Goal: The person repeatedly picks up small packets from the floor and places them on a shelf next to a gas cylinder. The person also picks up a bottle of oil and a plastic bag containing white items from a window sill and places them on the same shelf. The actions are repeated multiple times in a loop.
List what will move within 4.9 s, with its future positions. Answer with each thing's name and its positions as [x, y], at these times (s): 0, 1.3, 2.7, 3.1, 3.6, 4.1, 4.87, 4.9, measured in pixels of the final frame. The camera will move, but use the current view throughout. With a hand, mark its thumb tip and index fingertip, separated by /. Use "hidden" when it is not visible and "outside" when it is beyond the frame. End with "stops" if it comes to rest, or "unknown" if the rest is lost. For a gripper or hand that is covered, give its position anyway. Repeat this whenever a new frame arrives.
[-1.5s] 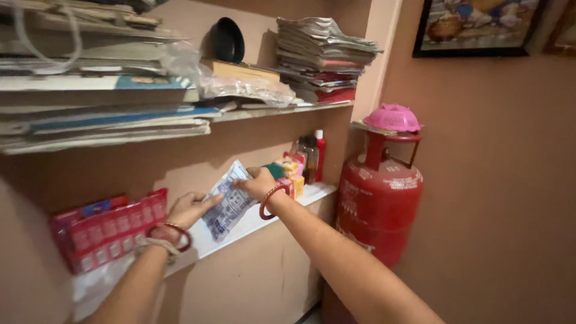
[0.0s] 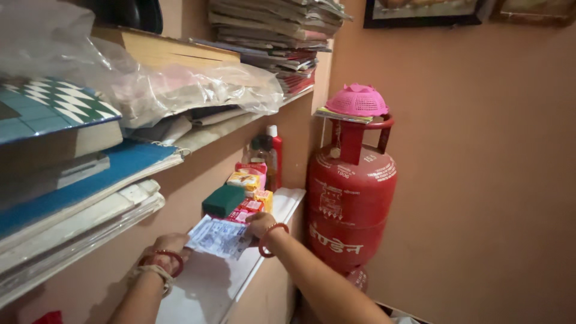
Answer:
white and blue printed packet: [219, 238] [228, 260] [219, 254] [236, 265] [236, 265] hidden hidden hidden
left hand: [188, 242]/[189, 246] [227, 258]/[220, 241] [218, 262]/[218, 246] [244, 240]/[244, 240] [360, 258]/[355, 256] outside unknown
right hand: [243, 233]/[244, 220] [241, 264]/[243, 256] [224, 276]/[225, 254] [249, 259]/[250, 237] [387, 300]/[379, 262] outside unknown

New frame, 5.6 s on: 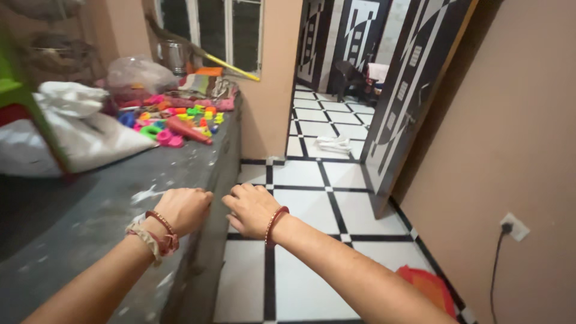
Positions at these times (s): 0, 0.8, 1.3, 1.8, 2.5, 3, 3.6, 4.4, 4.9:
left hand: [205, 206]/[203, 206] [273, 125]/[275, 124] [298, 102]/[295, 101] [321, 77]/[318, 77] [307, 54]/[305, 53] [311, 54]/[309, 53] [314, 57]/[312, 56] [299, 53]/[299, 54] [290, 50]/[289, 49]
right hand: [230, 218]/[229, 205] [293, 116]/[293, 111] [308, 99]/[309, 97] [328, 78]/[328, 76] [315, 60]/[314, 55] [316, 57]/[315, 53] [321, 55]/[320, 52] [307, 53]/[306, 50] [297, 49]/[296, 48]

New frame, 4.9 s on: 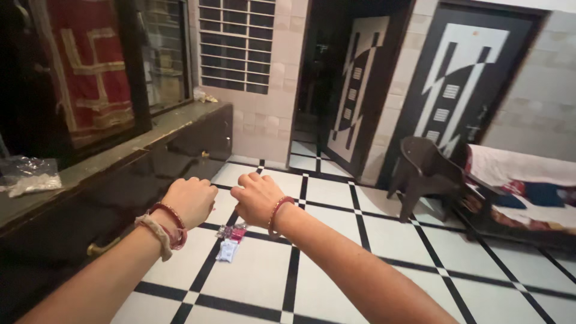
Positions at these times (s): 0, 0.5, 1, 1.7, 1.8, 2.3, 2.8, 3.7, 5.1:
white and blue printed packet: [228, 250] [228, 250] [228, 250] [228, 250] [228, 250] [228, 250] [228, 250] [228, 250] [233, 231]
left hand: [212, 206]/[207, 202] [208, 174]/[205, 174] [203, 145]/[203, 145] [211, 144]/[209, 145] [212, 146]/[211, 145] [216, 166]/[216, 166] [218, 206]/[219, 207] [226, 243]/[227, 243] [230, 229]/[231, 230]
right hand: [242, 207]/[240, 200] [226, 174]/[225, 168] [212, 153]/[211, 147] [216, 148]/[216, 147] [217, 150]/[217, 149] [220, 166]/[222, 167] [225, 205]/[227, 205] [231, 249]/[231, 240] [232, 233]/[235, 235]

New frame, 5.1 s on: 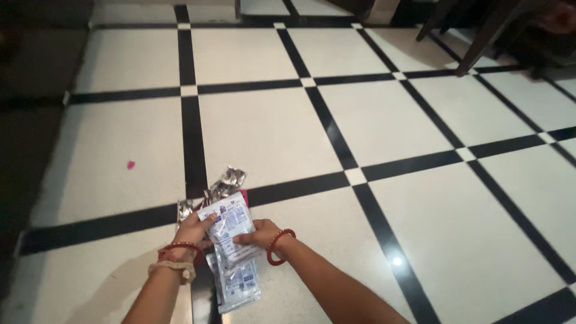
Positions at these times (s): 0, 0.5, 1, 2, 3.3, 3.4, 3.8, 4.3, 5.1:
white and blue printed packet: [229, 229] [215, 75] hidden hidden hidden hidden hidden hidden hidden
left hand: [213, 217]/[215, 215] [194, 116]/[203, 139] outside unknown
right hand: [235, 241]/[239, 236] [216, 127]/[223, 119] outside unknown

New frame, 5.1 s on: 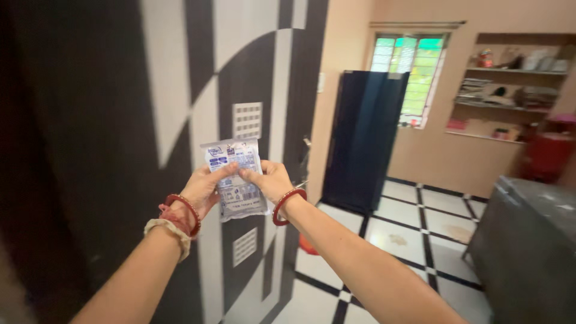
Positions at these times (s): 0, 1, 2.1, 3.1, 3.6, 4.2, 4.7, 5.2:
white and blue printed packet: [236, 178] [383, 124] [450, 142] [468, 130] [480, 123] [486, 121] [486, 122] [489, 117]
left hand: [232, 165]/[237, 164] [378, 137]/[382, 138] [444, 134]/[447, 143] [465, 130]/[466, 133] [479, 123]/[480, 125] [483, 122]/[485, 124] [487, 120]/[489, 121] [487, 114]/[489, 116]
right hand: [241, 172]/[240, 172] [383, 128]/[384, 129] [455, 139]/[455, 143] [476, 126]/[474, 131] [484, 124]/[482, 129] [487, 121]/[488, 123] [496, 120]/[493, 126] [504, 116]/[502, 121]

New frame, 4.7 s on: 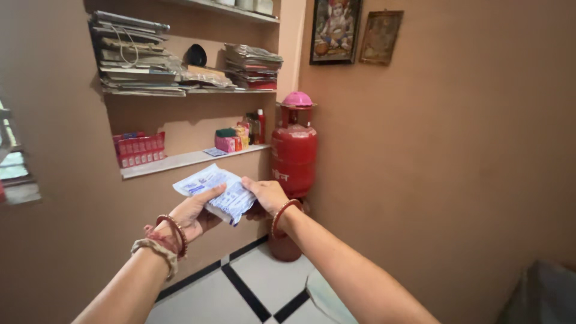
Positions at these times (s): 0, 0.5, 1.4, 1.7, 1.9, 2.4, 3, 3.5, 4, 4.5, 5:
white and blue printed packet: [219, 192] [199, 142] [208, 125] [213, 123] [215, 121] [219, 131] [217, 147] [221, 158] stops
left hand: [222, 187]/[226, 185] [189, 133]/[197, 137] [200, 127]/[201, 129] [200, 133]/[195, 112] [204, 126]/[213, 113] [217, 130]/[222, 128] [217, 151]/[222, 148] [220, 167]/[226, 158] [220, 164]/[224, 155] [219, 163]/[224, 154] [214, 159]/[219, 154]
right hand: [244, 179]/[244, 196] [236, 136]/[234, 149] [219, 127]/[219, 128] [223, 126]/[224, 126] [224, 122]/[224, 124] [223, 136]/[228, 125] [221, 148]/[221, 147] [221, 162]/[225, 160] stops

